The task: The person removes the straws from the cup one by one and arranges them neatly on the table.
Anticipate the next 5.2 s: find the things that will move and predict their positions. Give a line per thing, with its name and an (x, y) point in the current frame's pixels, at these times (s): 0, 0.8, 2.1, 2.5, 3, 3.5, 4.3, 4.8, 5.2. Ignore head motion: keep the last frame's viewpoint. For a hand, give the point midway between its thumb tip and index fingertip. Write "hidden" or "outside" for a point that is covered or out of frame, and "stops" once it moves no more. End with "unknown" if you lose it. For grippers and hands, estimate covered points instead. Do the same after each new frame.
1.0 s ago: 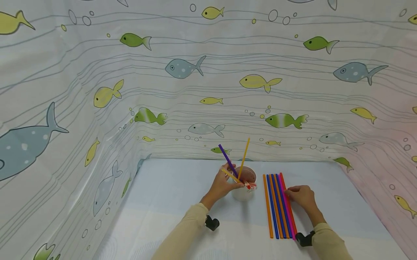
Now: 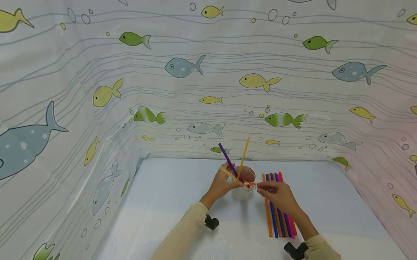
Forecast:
thick red-orange straw: (248, 186) (246, 184) (243, 181) (243, 181) (251, 177) (262, 170) (290, 163) (291, 173) (294, 183)
right hand: (255, 189) (242, 187) (241, 184) (241, 184) (249, 180) (262, 172) (289, 159) (291, 164) (291, 171)

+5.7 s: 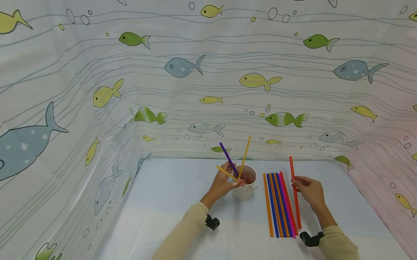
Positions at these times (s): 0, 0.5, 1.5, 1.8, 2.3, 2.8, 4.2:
thick red-orange straw: (295, 193) (295, 198) (294, 201) (294, 202) (295, 203) (294, 203) (290, 202)
right hand: (291, 179) (290, 185) (289, 189) (289, 190) (289, 191) (288, 192) (274, 171)

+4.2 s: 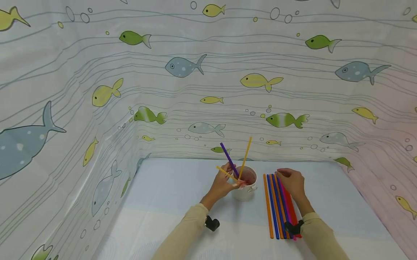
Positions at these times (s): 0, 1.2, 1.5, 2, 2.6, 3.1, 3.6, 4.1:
thick purple straw: (231, 161) (231, 161) (231, 161) (231, 160) (230, 160) (231, 159) (236, 159) (242, 154)
right hand: (274, 172) (235, 163) (232, 166) (232, 168) (231, 169) (232, 169) (233, 166) (240, 159)

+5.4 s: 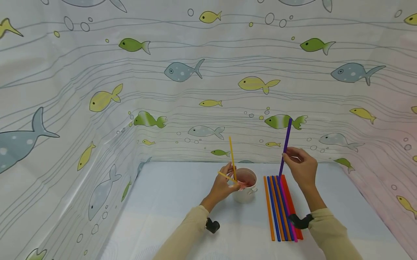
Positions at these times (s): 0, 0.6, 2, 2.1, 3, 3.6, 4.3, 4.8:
thick purple straw: (285, 149) (294, 166) (297, 198) (297, 200) (297, 206) (297, 206) (293, 195) (293, 195)
right hand: (283, 152) (292, 161) (293, 192) (293, 192) (293, 200) (292, 200) (286, 187) (246, 179)

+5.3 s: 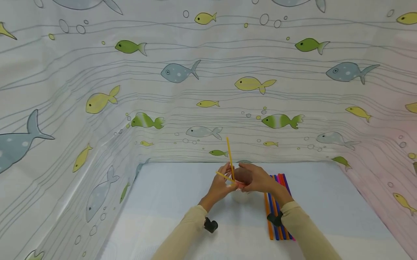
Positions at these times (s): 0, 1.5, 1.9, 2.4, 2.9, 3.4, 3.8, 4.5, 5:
thin yellow straw: (227, 178) (226, 178) (227, 178) (227, 177) (223, 171) (207, 157) (196, 155) (205, 181) (208, 192)
left hand: (231, 174) (225, 181) (227, 180) (226, 179) (219, 172) (201, 156) (192, 153) (201, 169) (204, 179)

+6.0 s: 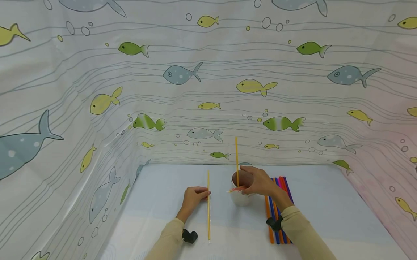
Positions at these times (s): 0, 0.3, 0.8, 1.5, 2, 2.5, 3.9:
left hand: (205, 192) (206, 195) (206, 195) (203, 194) (211, 183) (225, 188) (232, 190)

